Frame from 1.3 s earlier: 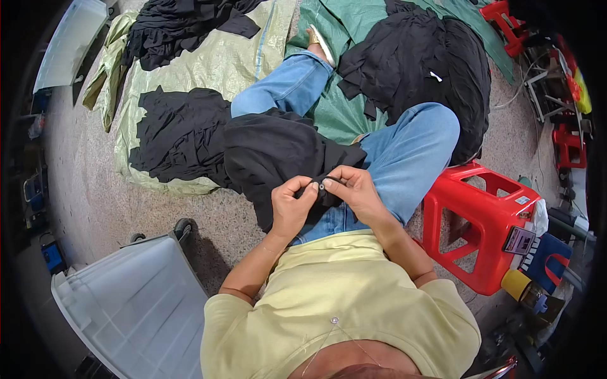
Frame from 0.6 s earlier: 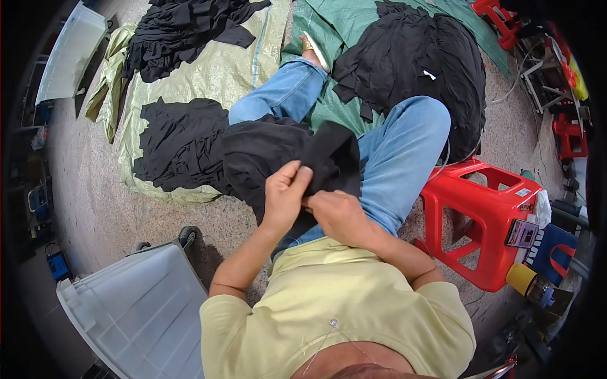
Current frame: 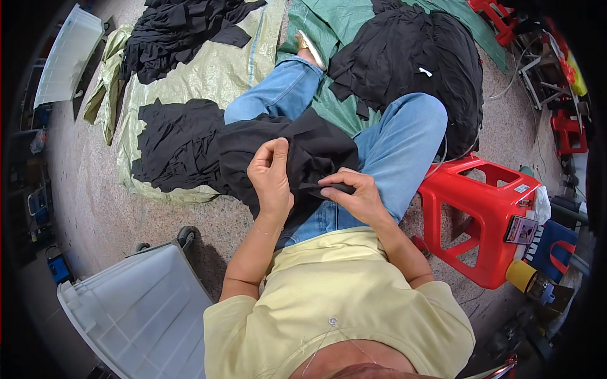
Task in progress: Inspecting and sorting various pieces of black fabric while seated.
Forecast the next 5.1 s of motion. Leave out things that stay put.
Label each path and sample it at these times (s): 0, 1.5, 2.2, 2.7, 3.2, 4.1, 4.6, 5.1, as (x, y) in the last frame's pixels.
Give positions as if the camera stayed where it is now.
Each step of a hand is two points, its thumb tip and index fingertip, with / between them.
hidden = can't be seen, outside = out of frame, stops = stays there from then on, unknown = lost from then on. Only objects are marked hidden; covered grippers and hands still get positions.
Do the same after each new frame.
black buttoned garment: (294, 161) (279, 169) (277, 165) (386, 240) (132, 5) hidden hidden hidden
black buttoned garment: hidden hidden hidden (276, 168) (276, 168) (276, 168) (278, 162) (265, 213)
left hand: (281, 140)/(287, 142) (315, 190)/(316, 187) (315, 177)/(317, 180) (322, 245)/(335, 197) unknown
right hand: (325, 193)/(323, 184) (323, 189)/(323, 182) (320, 184)/(321, 165) (517, 189)/(513, 173) (219, 12)/outside (336, 154)/(334, 149) (341, 176)/(332, 171) (361, 200)/(358, 194)

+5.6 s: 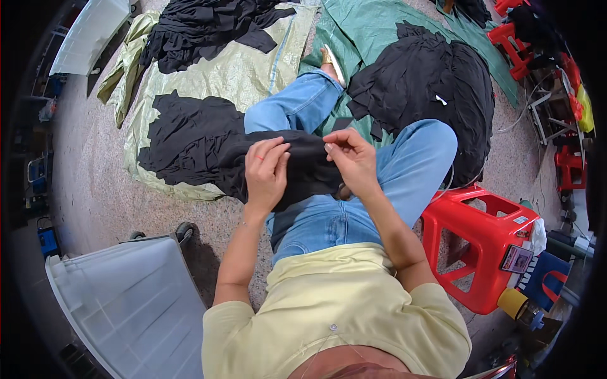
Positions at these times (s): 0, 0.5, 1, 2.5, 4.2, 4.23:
left hand: (286, 153)/(285, 145) (310, 168)/(316, 168) (305, 157)/(305, 157) (322, 202)/(321, 204) (330, 176)/(329, 181) (327, 174)/(327, 179)
right hand: (328, 145)/(326, 140) (336, 133)/(335, 124) (323, 191)/(331, 185) (331, 198)/(333, 196) (316, 217)/(319, 211) (318, 217)/(321, 209)

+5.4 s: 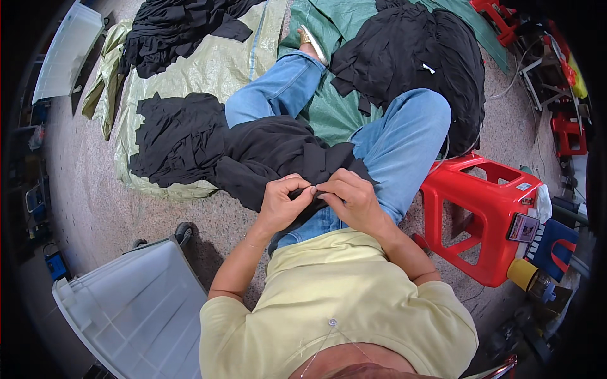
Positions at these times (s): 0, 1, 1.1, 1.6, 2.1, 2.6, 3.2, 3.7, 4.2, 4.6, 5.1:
left hand: (312, 188)/(311, 190) (314, 194)/(312, 191) (313, 194)/(312, 192) (314, 189)/(314, 186) (307, 177)/(308, 197) (291, 150)/(301, 154) (312, 171)/(315, 172) (310, 178)/(313, 183) (319, 195)/(311, 192) (315, 190)/(311, 188) (298, 164)/(311, 174)
right hand: (327, 194)/(324, 187) (324, 183)/(321, 184) (324, 184)/(320, 184) (323, 182)/(320, 183) (308, 212)/(310, 207) (323, 196)/(325, 189) (324, 183)/(324, 178) (324, 188)/(325, 180) (326, 195)/(323, 184) (322, 188)/(321, 185) (334, 166)/(320, 154)

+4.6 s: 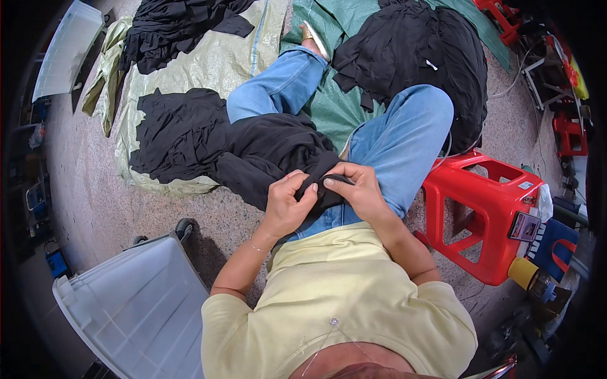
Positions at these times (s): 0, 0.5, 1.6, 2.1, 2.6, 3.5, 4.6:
black buttoned garment: (280, 159) (281, 161) (276, 166) (396, 226) outside hidden hidden
black buttoned garment: hidden hidden hidden (281, 150) (281, 150) (281, 150) (284, 164)
left hand: (317, 186)/(313, 184) (300, 159)/(313, 169) (315, 182)/(313, 156) (329, 230)/(344, 175) unknown
right hand: (324, 184)/(323, 180) (336, 161)/(323, 150) (330, 172)/(324, 168) (457, 193)/(462, 179) outside (327, 150)/(321, 141) (300, 142)/(300, 111)

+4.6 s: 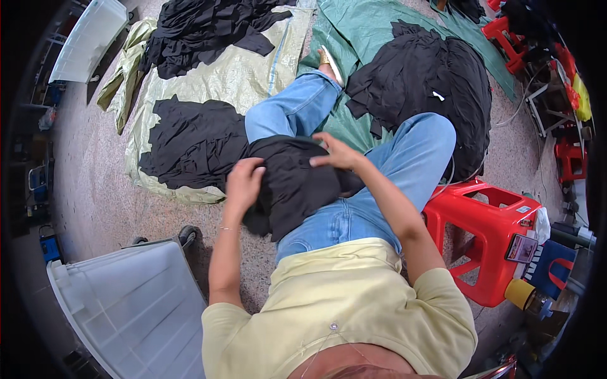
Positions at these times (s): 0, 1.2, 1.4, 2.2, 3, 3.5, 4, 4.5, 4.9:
black buttoned garment: (294, 182) (300, 184) (296, 187) (314, 187) (296, 180) (289, 186) (293, 189) (296, 188) (298, 191)
left hand: (262, 169)/(260, 162) (295, 138)/(294, 140) (293, 143)/(294, 144) (283, 193)/(269, 182) (308, 195)/(309, 198) (317, 207)/(315, 198) (318, 202)/(318, 201) (308, 186)/(310, 205) (299, 164)/(309, 169)
right hand: (311, 162)/(313, 133) (331, 147)/(333, 136) (309, 175)/(312, 163) (324, 226)/(308, 223) (322, 208)/(319, 201) (329, 203)/(326, 198) (325, 194)/(325, 196) (312, 223)/(310, 217) (314, 214)/(318, 205)

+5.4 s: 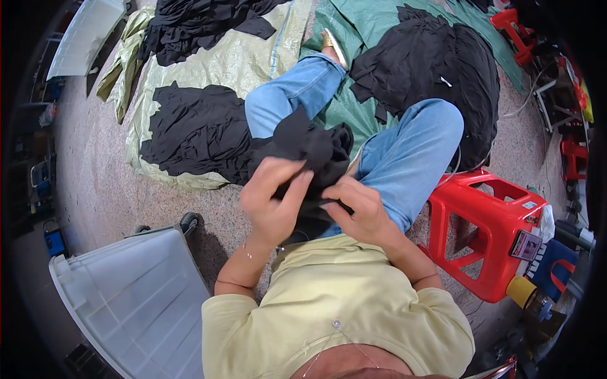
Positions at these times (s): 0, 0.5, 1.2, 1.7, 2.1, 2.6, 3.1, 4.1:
left hand: (306, 172)/(300, 165) (319, 190)/(317, 192) (321, 192)/(320, 188) (304, 177)/(310, 183) (309, 153)/(314, 162) (308, 153)/(314, 153) (324, 179)/(326, 183) (323, 191)/(322, 186)
right hand: (326, 204)/(327, 196) (332, 195)/(331, 189) (330, 187)/(329, 183) (326, 188)/(326, 185) (310, 215)/(311, 207) (333, 182)/(332, 178) (335, 186)/(337, 181) (332, 188)/(334, 182)

